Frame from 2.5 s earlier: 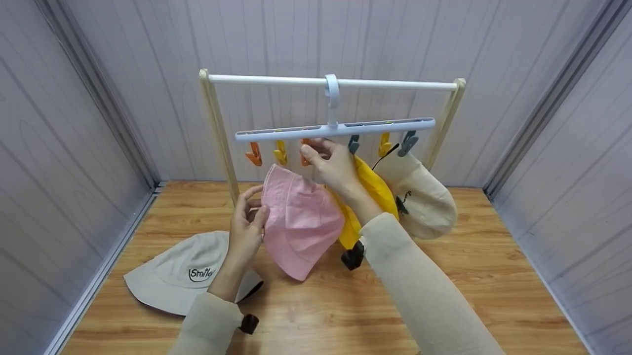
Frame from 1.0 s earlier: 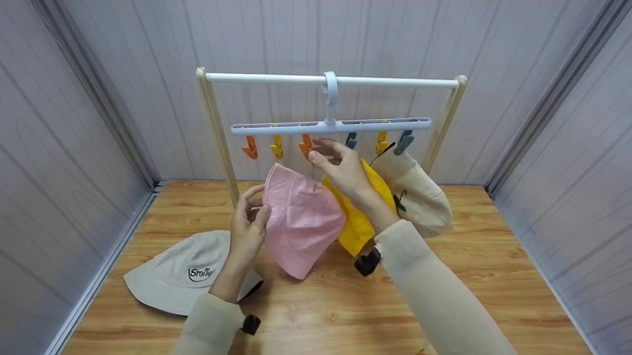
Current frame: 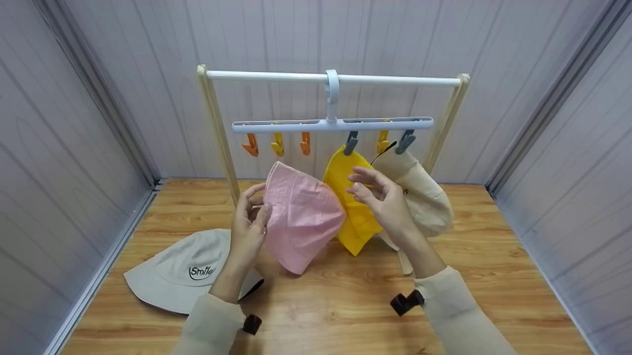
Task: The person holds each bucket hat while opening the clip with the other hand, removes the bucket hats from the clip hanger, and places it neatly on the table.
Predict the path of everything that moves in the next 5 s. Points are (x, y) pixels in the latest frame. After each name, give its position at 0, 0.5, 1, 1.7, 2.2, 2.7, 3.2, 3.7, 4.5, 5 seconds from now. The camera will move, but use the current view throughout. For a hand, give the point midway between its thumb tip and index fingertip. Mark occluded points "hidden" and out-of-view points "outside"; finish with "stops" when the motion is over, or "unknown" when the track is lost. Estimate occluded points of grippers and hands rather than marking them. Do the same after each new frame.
pink bucket hat: (301, 215) (301, 212) (303, 213) (304, 212) (305, 211) (304, 212) (303, 217) (302, 219) (294, 227) (289, 235)
left hand: (265, 193) (264, 192) (266, 192) (267, 192) (266, 191) (264, 193) (259, 196) (256, 200) (241, 215) (234, 229)
right hand: (350, 176) (365, 199) (364, 214) (348, 230) (331, 240) (325, 244) (328, 244) (333, 243) stops

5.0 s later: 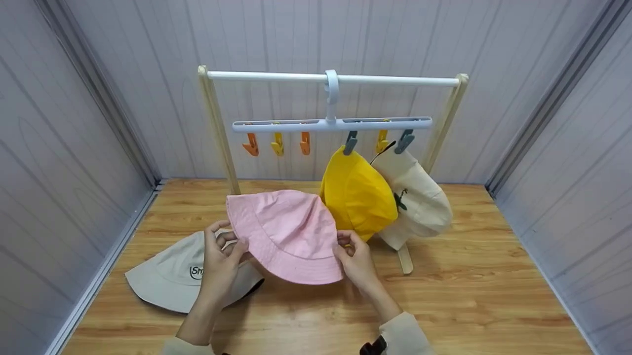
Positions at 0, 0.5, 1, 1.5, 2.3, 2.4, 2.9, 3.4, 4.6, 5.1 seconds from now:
pink bucket hat: (289, 235) (287, 249) (288, 258) (290, 264) (287, 266) (287, 266) (288, 265) (290, 264) (294, 267) (304, 267)
left hand: (235, 229) (231, 250) (234, 265) (238, 272) (237, 279) (237, 279) (238, 279) (237, 278) (244, 281) (236, 273)
right hand: (330, 238) (327, 242) (327, 245) (327, 249) (324, 250) (324, 250) (325, 250) (326, 250) (333, 251) (344, 245)

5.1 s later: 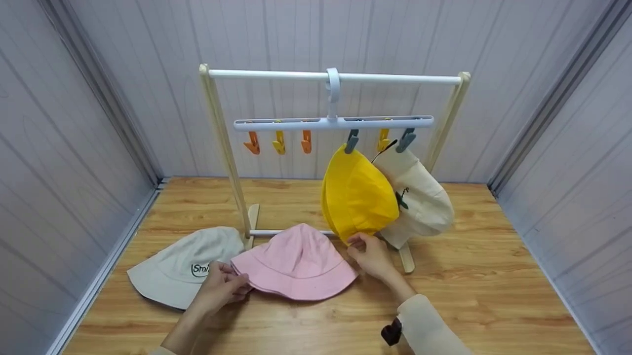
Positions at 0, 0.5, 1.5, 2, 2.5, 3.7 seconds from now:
left hand: (237, 271) (244, 253) (294, 203) (313, 177) (323, 164) (331, 161)
right hand: (345, 244) (361, 227) (387, 181) (387, 166) (384, 156) (375, 160)

